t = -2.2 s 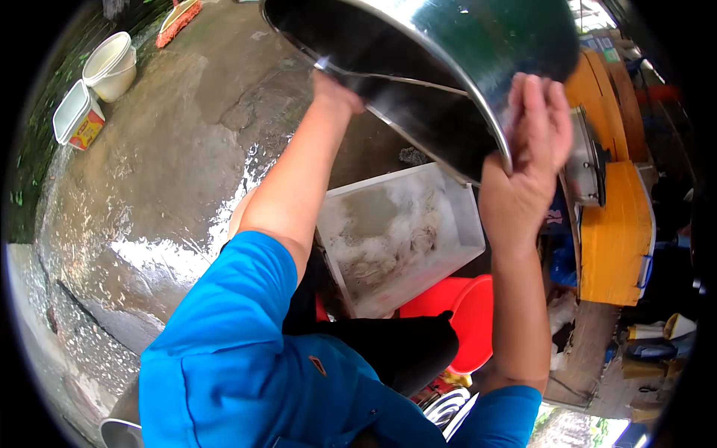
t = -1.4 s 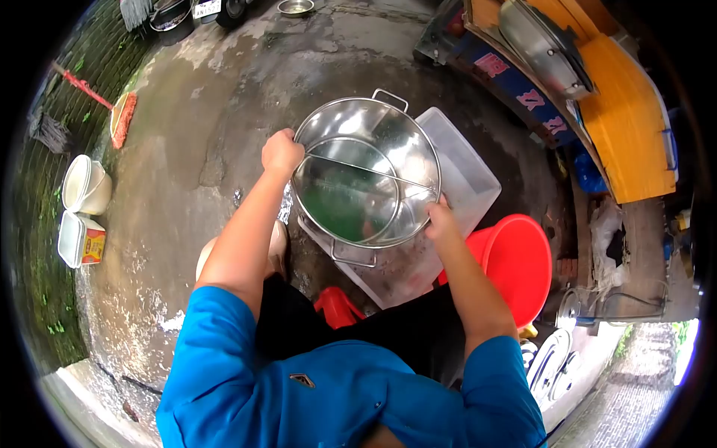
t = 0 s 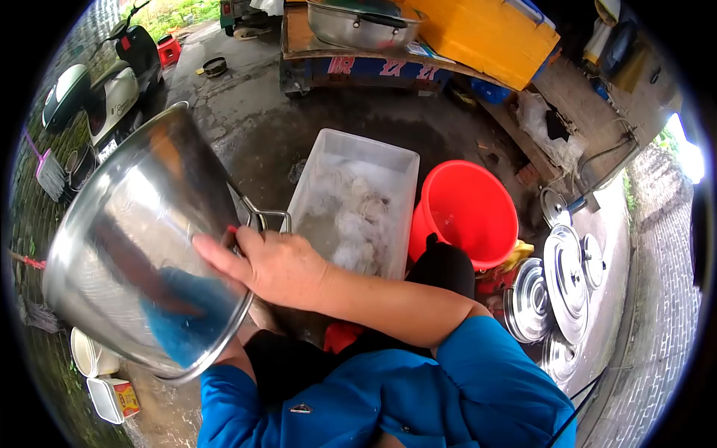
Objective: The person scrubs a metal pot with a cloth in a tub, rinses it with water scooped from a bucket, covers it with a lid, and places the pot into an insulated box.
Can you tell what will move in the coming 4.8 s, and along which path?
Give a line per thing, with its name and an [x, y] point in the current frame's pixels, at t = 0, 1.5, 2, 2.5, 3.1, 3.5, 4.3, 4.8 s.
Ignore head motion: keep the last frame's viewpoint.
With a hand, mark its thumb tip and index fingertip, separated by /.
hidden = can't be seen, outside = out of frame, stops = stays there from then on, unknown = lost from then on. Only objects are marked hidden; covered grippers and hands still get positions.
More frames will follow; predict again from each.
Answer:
divided stainless steel pot: [151, 246] [267, 220] [257, 226] [252, 235] [268, 230] [284, 230] [285, 225] [284, 211]
round steel pot lid with knob: [571, 272] [571, 272] [570, 267] [577, 256] [352, 199] [287, 211] [282, 221] [282, 210]
left hand: [185, 225]/[196, 223] [211, 236]/[204, 214] [213, 239]/[200, 214] [203, 249]/[194, 219] [221, 231]/[215, 221] [222, 229]/[220, 217] [218, 219]/[213, 224] [234, 189]/[220, 194]
right hand: [238, 263]/[203, 236] [582, 302]/[578, 305] [573, 270]/[581, 269] [583, 258]/[585, 254] [351, 191]/[338, 179] [288, 214]/[276, 204] [348, 239]/[358, 242] [346, 231]/[347, 224]

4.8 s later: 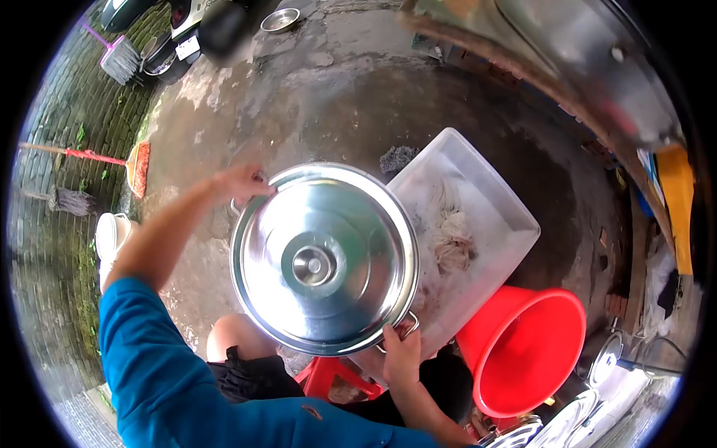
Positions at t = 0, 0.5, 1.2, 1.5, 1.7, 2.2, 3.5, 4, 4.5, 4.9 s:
divided stainless steel pot: [325, 261] [341, 325] hidden hidden hidden hidden hidden hidden hidden hidden
round steel pot lid with knob: [323, 259] [347, 324] [23, 241] hidden hidden hidden hidden outside hidden hidden
left hand: [276, 192]/[261, 184] [259, 255]/[241, 258] unknown
right hand: [384, 327]/[392, 318] [458, 364]/[467, 346] unknown

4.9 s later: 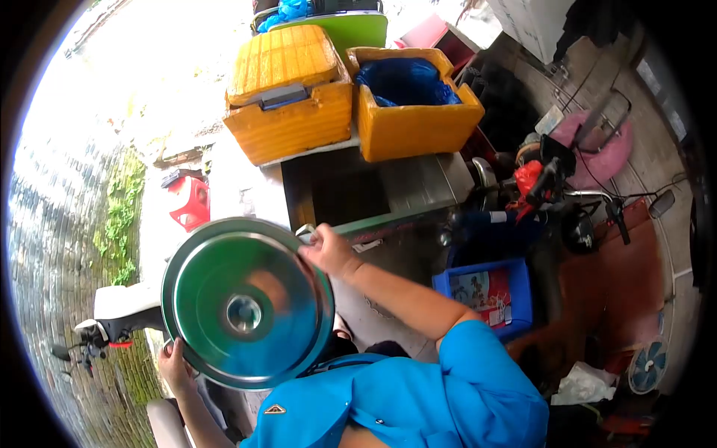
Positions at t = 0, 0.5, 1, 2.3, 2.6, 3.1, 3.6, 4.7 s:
divided stainless steel pot: [249, 302] [350, 47] [416, 51] [407, 103] [410, 92] [404, 108] [405, 85] [405, 85]
round steel pot lid with knob: [247, 305] [352, 41] [417, 47] [406, 101] [410, 90] [404, 106] [406, 83] [406, 83]
left hand: [175, 338]/[171, 351] [260, 40]/[254, 51] [365, 36]/[357, 40] [364, 86]/[348, 84] [385, 70]/[381, 58] [381, 64]/[365, 77] [396, 91]/[399, 84] [383, 111]/[380, 100]
right hand: [301, 249]/[314, 241] outside [466, 29]/[467, 30] [442, 84]/[448, 89] [430, 64]/[432, 60] [417, 66]/[421, 68] [437, 69]/[441, 72] [451, 113]/[450, 105]

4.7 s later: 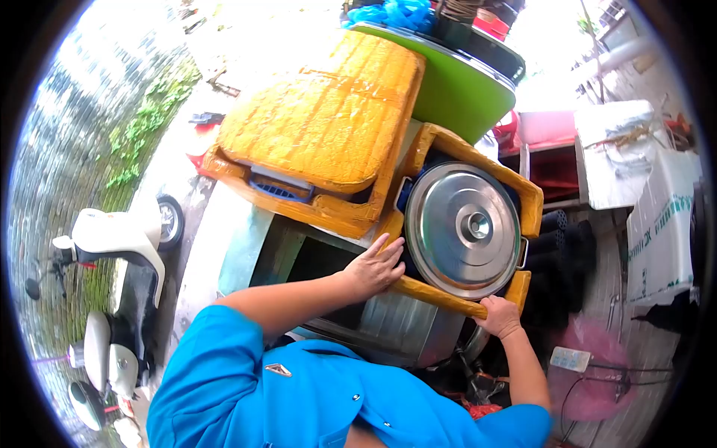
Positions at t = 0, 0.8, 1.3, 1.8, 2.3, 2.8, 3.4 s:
left hand: [391, 283]/[400, 265] [217, 332]/[213, 319] outside outside outside outside outside
right hand: [475, 317]/[483, 307] [479, 281]/[487, 261] [339, 259]/[345, 231] [123, 327]/[110, 317] outside [142, 429]/[142, 428] [141, 446]/[140, 442]

